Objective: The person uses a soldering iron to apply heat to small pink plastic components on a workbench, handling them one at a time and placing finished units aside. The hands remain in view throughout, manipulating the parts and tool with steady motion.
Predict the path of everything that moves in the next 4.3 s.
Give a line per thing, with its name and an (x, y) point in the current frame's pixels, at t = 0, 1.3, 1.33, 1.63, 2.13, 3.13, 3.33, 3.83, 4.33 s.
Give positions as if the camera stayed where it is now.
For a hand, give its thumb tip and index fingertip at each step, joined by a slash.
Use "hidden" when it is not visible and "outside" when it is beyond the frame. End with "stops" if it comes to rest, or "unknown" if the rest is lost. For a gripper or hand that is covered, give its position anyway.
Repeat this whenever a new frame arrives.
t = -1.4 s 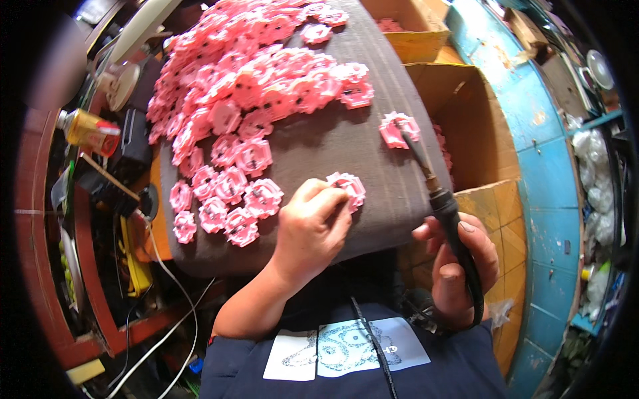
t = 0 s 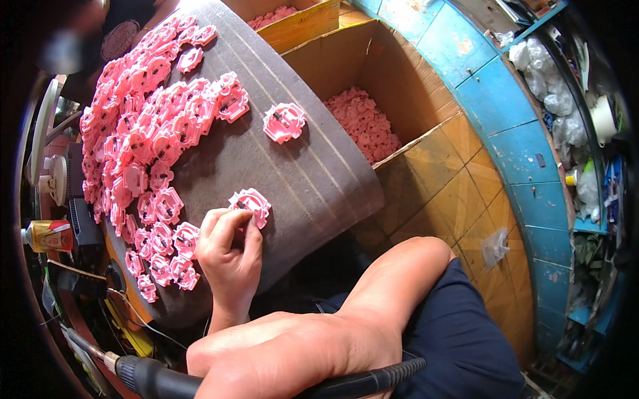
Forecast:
black soldering iron: (145, 375) (266, 137) (273, 131) (275, 156) (275, 161) (267, 175) (274, 160) (283, 155) (285, 180)
pink plastic component: (251, 207) (275, 174) (282, 169) (287, 152) stops
pink plastic component: (187, 239) (190, 240) (192, 241) (217, 213) (236, 218) (241, 219) (245, 215) stops
left hand: (250, 220)/(249, 214) (211, 257)/(194, 242) (213, 257)/(196, 243) (236, 235)/(225, 218) (261, 240)/(247, 221) (262, 243)/(238, 212) (270, 238)/(257, 216) (267, 228)/(260, 216) (267, 230)/(262, 216)
right hand: outside (266, 193)/(247, 177) (270, 184)/(252, 167) (268, 222)/(253, 199) (271, 222)/(250, 203) (265, 231)/(246, 222) (275, 226)/(258, 204) (275, 215)/(263, 197) (276, 232)/(263, 227)

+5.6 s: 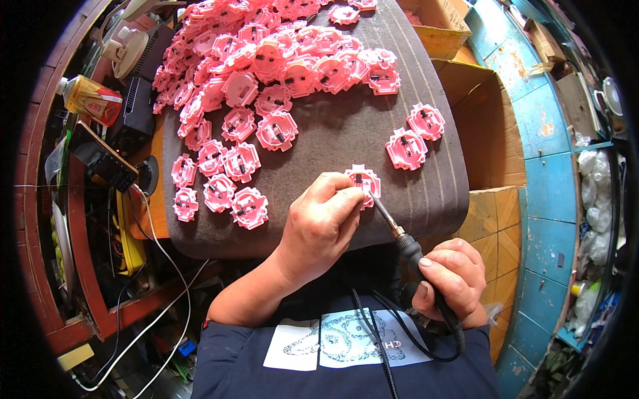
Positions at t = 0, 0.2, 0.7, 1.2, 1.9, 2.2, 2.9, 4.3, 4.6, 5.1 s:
black soldering iron: (409, 248) (406, 248) (406, 250) (406, 250) (437, 216) (433, 209) (427, 205) (412, 157) (375, 164) (371, 167)
pink plastic component: (362, 186) (362, 185) (362, 186) (362, 185) (362, 185) (362, 185) (361, 186) (387, 157) stops
pink plastic component: (249, 207) (249, 207) (249, 207) (249, 207) (249, 207) (249, 207) (249, 207) (298, 199) (319, 194) (320, 192)
left hand: (357, 208)/(364, 197) (357, 208)/(364, 197) (357, 207)/(364, 196) (357, 207)/(364, 195) (357, 207)/(363, 196) (356, 207)/(363, 196) (357, 209)/(363, 197) (314, 224)/(308, 210) (328, 221)/(328, 208) (321, 219)/(327, 207)
right hand: (415, 277)/(421, 260) (413, 277)/(420, 261) (414, 277)/(419, 263) (414, 275)/(419, 262) (417, 273)/(446, 240) (407, 266)/(427, 237) (409, 240)/(425, 225) (372, 204)/(366, 182) (350, 216)/(338, 191) (347, 221)/(331, 192)

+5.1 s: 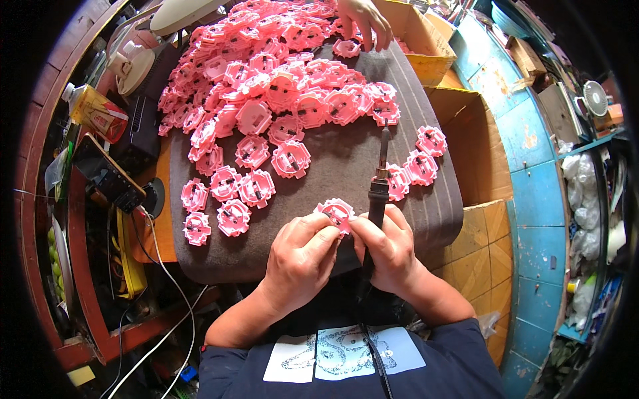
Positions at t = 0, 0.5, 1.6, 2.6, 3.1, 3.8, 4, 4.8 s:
black soldering iron: (378, 192) (379, 186) (379, 203) (383, 263) (384, 264) (399, 233) (404, 211) (362, 177)
left hand: (332, 241)/(339, 230) (335, 240)/(342, 220) (340, 233)/(340, 221) (336, 229)/(338, 222) (337, 229)/(338, 222) (337, 230)/(338, 223) (338, 231)/(339, 222) (341, 235)/(340, 223)
right hand: (356, 241)/(346, 215) (353, 233)/(349, 217) (350, 246)/(347, 231) (385, 286)/(388, 271) (386, 287)/(389, 271) (387, 270)/(399, 248) (383, 247)/(384, 233) (345, 235)/(340, 197)

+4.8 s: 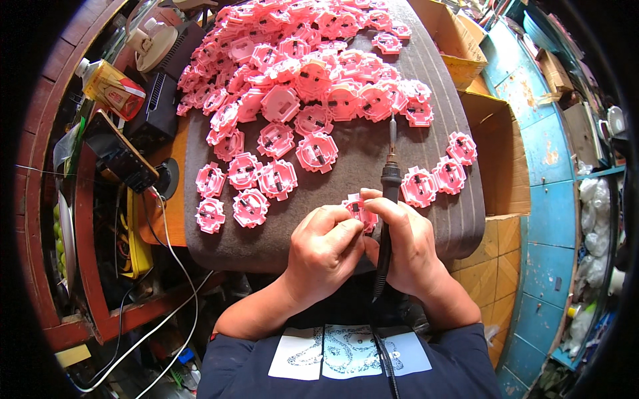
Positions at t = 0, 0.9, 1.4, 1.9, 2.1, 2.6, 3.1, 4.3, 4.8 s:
black soldering iron: (390, 179) (394, 175) (462, 171) (402, 177) (403, 179) (397, 190) (424, 200) (405, 274) (401, 274)
pink plastic component: (359, 212) (361, 213) (412, 176) stops
pink plastic component: (316, 152) (316, 152) (347, 184) (355, 224) (359, 215) stops
left hand: (361, 236)/(362, 224) (341, 214)/(342, 199) (340, 211)/(349, 193) (341, 247)/(357, 233) (340, 237)/(353, 227) (357, 244)/(365, 227) (361, 239)/(364, 226) (356, 234)/(357, 228) (356, 235)/(357, 228)
right hand: (365, 237)/(366, 198) (369, 228)/(371, 194) (411, 213)/(431, 182) (377, 227)/(378, 197) (377, 227)/(378, 206) (368, 243)/(374, 214) (377, 244)/(388, 225) (405, 294)/(410, 283) (404, 291)/(406, 283)

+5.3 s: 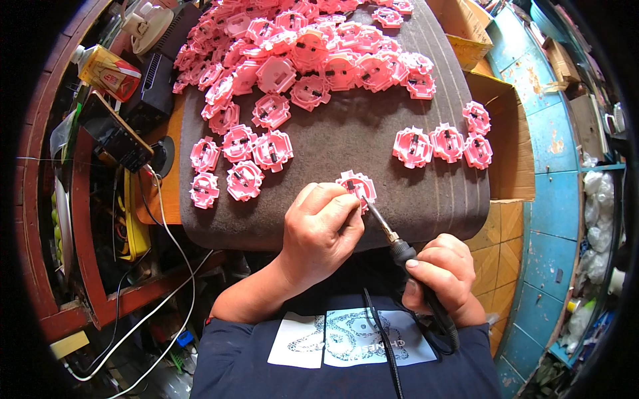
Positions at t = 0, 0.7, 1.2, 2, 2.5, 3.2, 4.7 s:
black soldering iron: (402, 252) (416, 181) (386, 154) (416, 131) (403, 151) (398, 160) (427, 197)
pink plastic component: (356, 190) (356, 191) (355, 190) (377, 166) (400, 149) stops
pink plastic component: (273, 150) (273, 150) (273, 150) (275, 147) (349, 191) (354, 185) (355, 185)
left hand: (354, 209)/(355, 203) (356, 212)/(357, 204) (356, 214)/(359, 202) (288, 173)/(282, 154) (326, 216)/(349, 203) (355, 212)/(364, 196) (349, 208)/(357, 195)
right hand: (405, 274)/(409, 261) (382, 225)/(389, 200) (365, 212)/(361, 177) (385, 184)/(389, 147) (377, 200)/(376, 173) (370, 215)/(371, 185) (389, 264)/(412, 215)

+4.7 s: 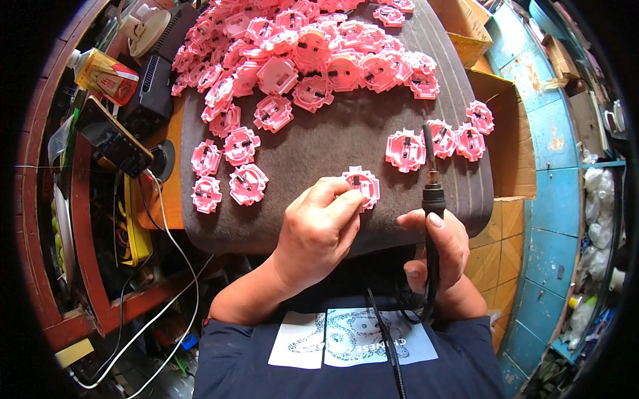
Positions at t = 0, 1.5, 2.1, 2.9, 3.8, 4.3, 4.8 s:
black soldering iron: (433, 199) (405, 250) (420, 245) (415, 163) (400, 155) (398, 153) (441, 133)
pink plastic component: (360, 188) hidden (360, 187) (360, 188) (361, 187) (360, 187) (395, 159)
right hand: (395, 267)/(418, 218) (408, 276)/(405, 260) (420, 271)/(422, 254) (371, 218)/(392, 187) (361, 213)/(375, 173) (361, 211)/(373, 171) (399, 180)/(420, 141)

